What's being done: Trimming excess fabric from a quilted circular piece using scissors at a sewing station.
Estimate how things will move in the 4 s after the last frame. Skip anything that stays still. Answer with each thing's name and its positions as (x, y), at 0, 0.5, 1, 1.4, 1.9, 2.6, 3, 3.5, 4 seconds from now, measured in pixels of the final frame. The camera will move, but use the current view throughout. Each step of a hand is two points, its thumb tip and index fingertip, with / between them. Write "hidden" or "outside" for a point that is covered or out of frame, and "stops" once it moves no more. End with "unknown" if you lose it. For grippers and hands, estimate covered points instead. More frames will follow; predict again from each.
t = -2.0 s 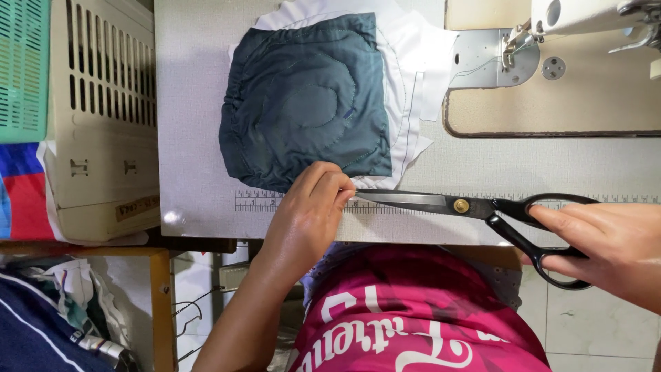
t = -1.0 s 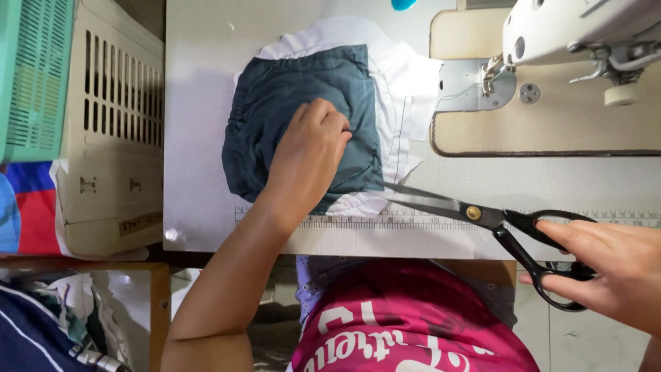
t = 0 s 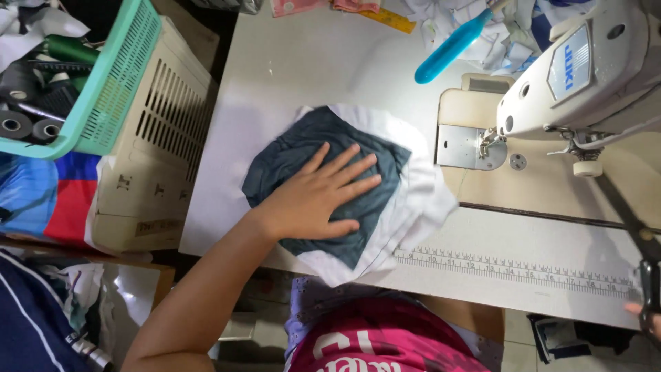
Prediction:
teal and white quilted fabric piece: (341, 188) (346, 203) (352, 207) (401, 219) (405, 218) (396, 213) (391, 220) (383, 214) (386, 210)
left hand: (357, 227)/(381, 179) (382, 244)/(399, 183) (289, 166)/(283, 163) (399, 142)/(405, 137) (386, 137)/(377, 148) (370, 124)/(365, 137) (428, 168)/(419, 163) (398, 138)/(384, 149) (396, 129)/(382, 144)

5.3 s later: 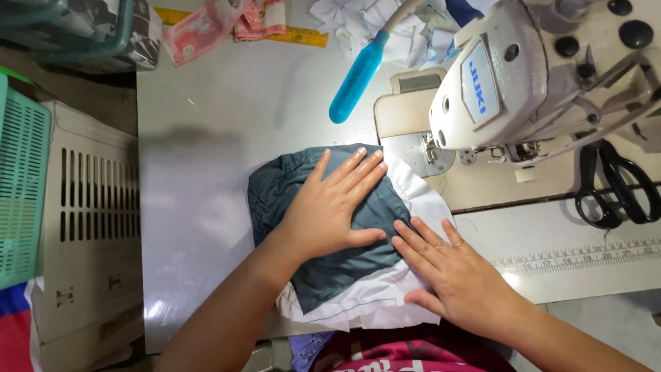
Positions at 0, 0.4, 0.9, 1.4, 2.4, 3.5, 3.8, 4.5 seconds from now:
teal and white quilted fabric piece: (346, 236) (346, 235) (343, 242) (333, 233) (353, 321) (334, 255) (335, 264) (336, 256)
left hand: (383, 235)/(386, 165) (387, 228)/(397, 180) (353, 203)/(360, 163) (307, 284)/(301, 222) (271, 232)/(256, 191) (329, 254)/(306, 188) (275, 224)/(255, 180) (339, 281)/(322, 221)
right hand: (404, 299)/(392, 240) (431, 272)/(409, 255) (405, 305)/(396, 272) (397, 317)/(366, 300) (457, 231)/(463, 200) (342, 309)/(329, 251) (349, 282)/(334, 235) (333, 166)/(330, 161)

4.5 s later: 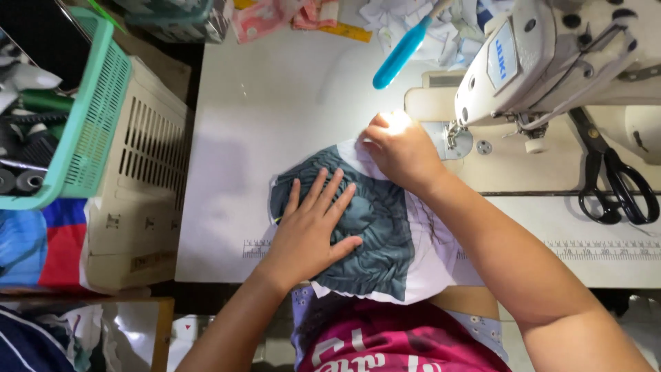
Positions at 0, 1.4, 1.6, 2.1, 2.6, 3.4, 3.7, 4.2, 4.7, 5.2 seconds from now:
teal and white quilted fabric piece: (362, 219) (351, 199) (353, 195) (348, 196) (348, 194) (348, 184) (349, 191) (329, 207) (384, 239) (395, 241)
black-handled tailor scissors: (598, 146) (601, 149) (601, 148) (606, 235) (493, 196) (571, 216) (606, 185) (542, 265) (495, 320) (506, 316)
left hand: (362, 241)/(354, 185) (404, 149)/(405, 150) (402, 146)/(401, 148) (397, 142)/(397, 145) (400, 136)/(399, 142) (442, 258)/(461, 265) (415, 168)/(391, 122) (383, 219)/(367, 164) (426, 291)/(436, 232) (437, 295)/(449, 236)
right hand: (367, 146)/(366, 140) (604, 207)/(629, 180) (597, 197)/(637, 181) (619, 298)/(633, 263) (531, 256)/(537, 214) (612, 277)/(611, 247) (596, 239)/(634, 229) (574, 334)/(562, 301) outside/(492, 354) (504, 369)/(503, 353)

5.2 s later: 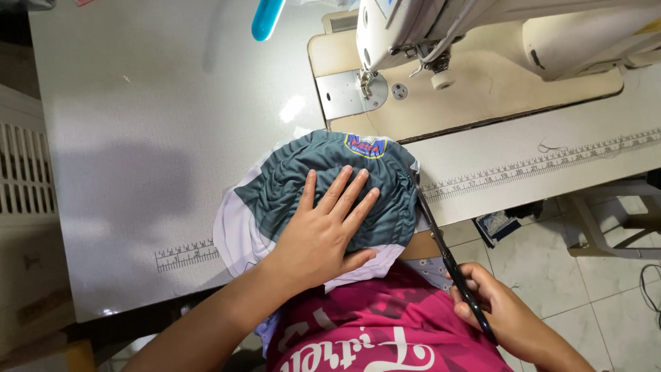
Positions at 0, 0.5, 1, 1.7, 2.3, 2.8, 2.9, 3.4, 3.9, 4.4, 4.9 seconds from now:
teal and white quilted fabric piece: (322, 210) (326, 207) (325, 206) (325, 203) (321, 197) (321, 192) (319, 192) (319, 192) (319, 193) (317, 192) (314, 197)
black-handled tailor scissors: (445, 253) (449, 249) (450, 243) (454, 256) (450, 249) (443, 245) (441, 242) (449, 248) (441, 239) (441, 238) (438, 246)
left hand: (377, 253)/(378, 190) (380, 254)/(380, 191) (378, 253)/(379, 191) (367, 265)/(384, 204) (347, 249)/(372, 198) (363, 258)/(355, 194) (362, 259)/(355, 195) (356, 258)/(355, 193) (351, 262)/(354, 198) (343, 263)/(352, 200) (333, 269)/(353, 206)
right hand: (451, 301)/(449, 285) (447, 296)/(452, 280) (460, 297)/(460, 288) (459, 303)/(457, 290) (472, 317)/(463, 300) (452, 300)/(448, 288) (452, 298)/(449, 287) (464, 311)/(466, 298) (471, 287)/(453, 286) (463, 310)/(465, 293) (455, 303)/(454, 290)

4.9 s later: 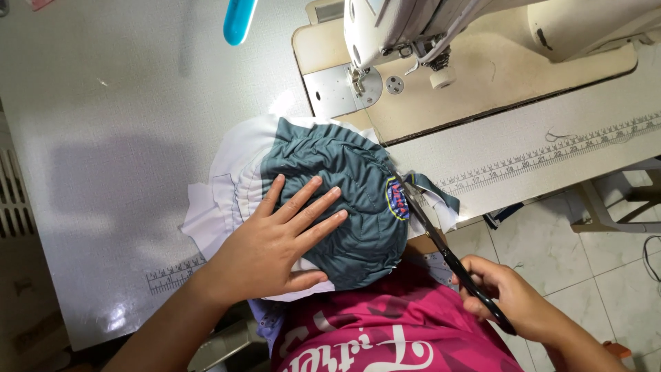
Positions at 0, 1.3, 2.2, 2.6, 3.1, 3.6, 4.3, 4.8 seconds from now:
teal and white quilted fabric piece: (306, 205) (301, 209) (297, 211) (296, 210) (296, 214) (292, 216) (274, 210) (276, 212)
black-handled tailor scissors: (439, 243) (428, 242) (425, 243) (422, 241) (420, 248) (422, 247) (421, 245) (407, 238)
left hand: (330, 278)/(347, 213) (325, 258)/(309, 188) (317, 265)/(307, 195) (314, 269)/(309, 200) (309, 276)/(311, 207) (306, 277)/(308, 209) (300, 250)/(273, 186) (301, 257)/(273, 194)
right hand: (458, 301)/(457, 287) (449, 302)/(444, 289) (447, 303)/(439, 285) (447, 301)/(439, 286) (443, 306)/(433, 296) (444, 307)/(441, 290) (459, 306)/(445, 296) (428, 295)/(429, 286)

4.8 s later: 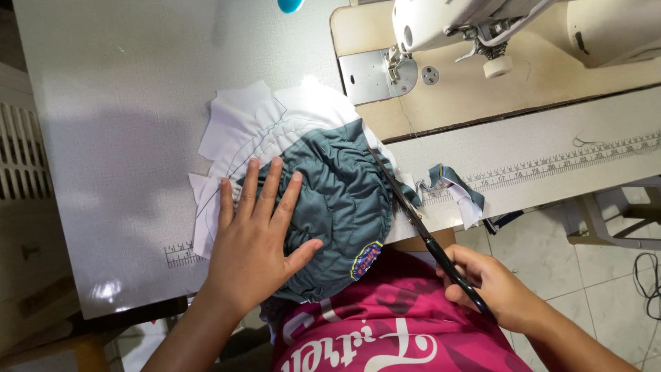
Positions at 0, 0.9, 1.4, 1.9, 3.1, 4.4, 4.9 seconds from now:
teal and white quilted fabric piece: (299, 193) (295, 201) (288, 200) (282, 203) (271, 202) (248, 200) (240, 199)
black-handled tailor scissors: (423, 231) (418, 232) (424, 234) (414, 234) (402, 225) (410, 240) (384, 231)
left hand: (321, 242)/(299, 174) (315, 256)/(303, 186) (302, 255)/(299, 186) (311, 245)/(271, 182) (295, 237)/(250, 175) (263, 224)/(216, 163) (259, 224)/(214, 162)
right hand: (442, 289)/(442, 280) (433, 285)/(428, 275) (440, 291)/(453, 285) (428, 283)/(430, 276) (427, 280)/(418, 270) (444, 304)/(428, 289) (414, 280)/(404, 277)

